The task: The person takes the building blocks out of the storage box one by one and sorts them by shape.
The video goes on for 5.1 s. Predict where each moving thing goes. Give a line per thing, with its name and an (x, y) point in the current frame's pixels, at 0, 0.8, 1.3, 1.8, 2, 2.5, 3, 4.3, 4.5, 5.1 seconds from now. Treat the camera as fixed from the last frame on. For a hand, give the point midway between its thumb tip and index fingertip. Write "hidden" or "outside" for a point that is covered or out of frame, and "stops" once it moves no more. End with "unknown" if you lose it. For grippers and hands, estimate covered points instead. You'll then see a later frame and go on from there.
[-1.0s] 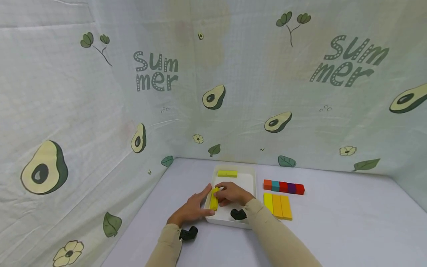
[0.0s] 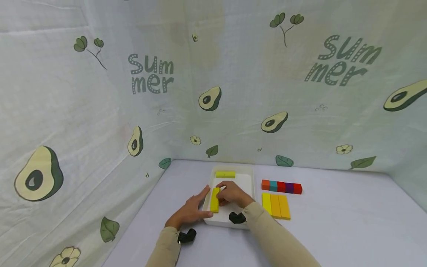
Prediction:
yellow rectangular block: (215, 200) (236, 188) (252, 189) (272, 188) (279, 190) (298, 193) (305, 201) (302, 209) (302, 209) (298, 209)
right hand: (217, 195) (241, 182) (257, 181) (279, 181) (288, 181) (306, 184) (312, 192) (309, 202) (308, 202) (305, 202)

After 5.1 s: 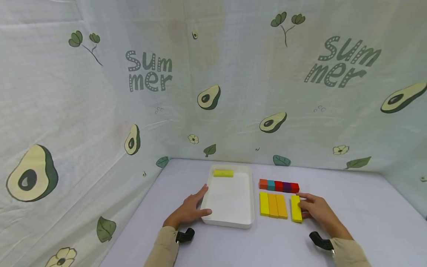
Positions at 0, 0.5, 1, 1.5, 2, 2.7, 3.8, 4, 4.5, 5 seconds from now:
right hand: (303, 202) (298, 200) (297, 201) (297, 202) (298, 202) (298, 203) (300, 200) (300, 195) (293, 186) (269, 173)

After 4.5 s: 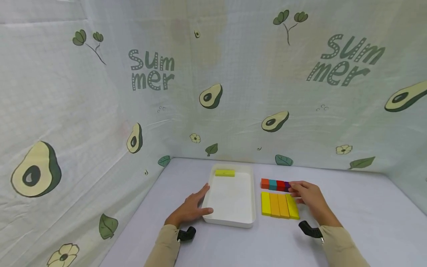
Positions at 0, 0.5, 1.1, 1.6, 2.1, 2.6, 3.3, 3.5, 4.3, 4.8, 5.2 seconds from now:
right hand: (295, 185) (271, 172) (251, 169) (240, 167) (235, 171) (233, 173) (232, 178) (230, 181) (232, 184) (231, 179) (241, 172)

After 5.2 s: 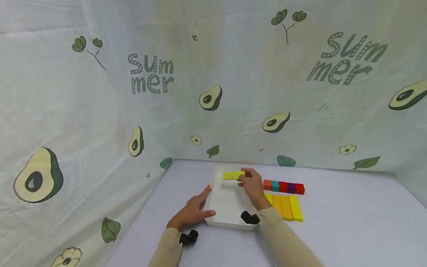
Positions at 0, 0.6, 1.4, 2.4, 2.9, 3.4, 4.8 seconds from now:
yellow rectangular block: (234, 176) (248, 180) (270, 184) (288, 187) (299, 193) (306, 197) (304, 208)
right hand: (242, 174) (261, 175) (282, 177) (298, 178) (308, 184) (315, 190) (309, 201)

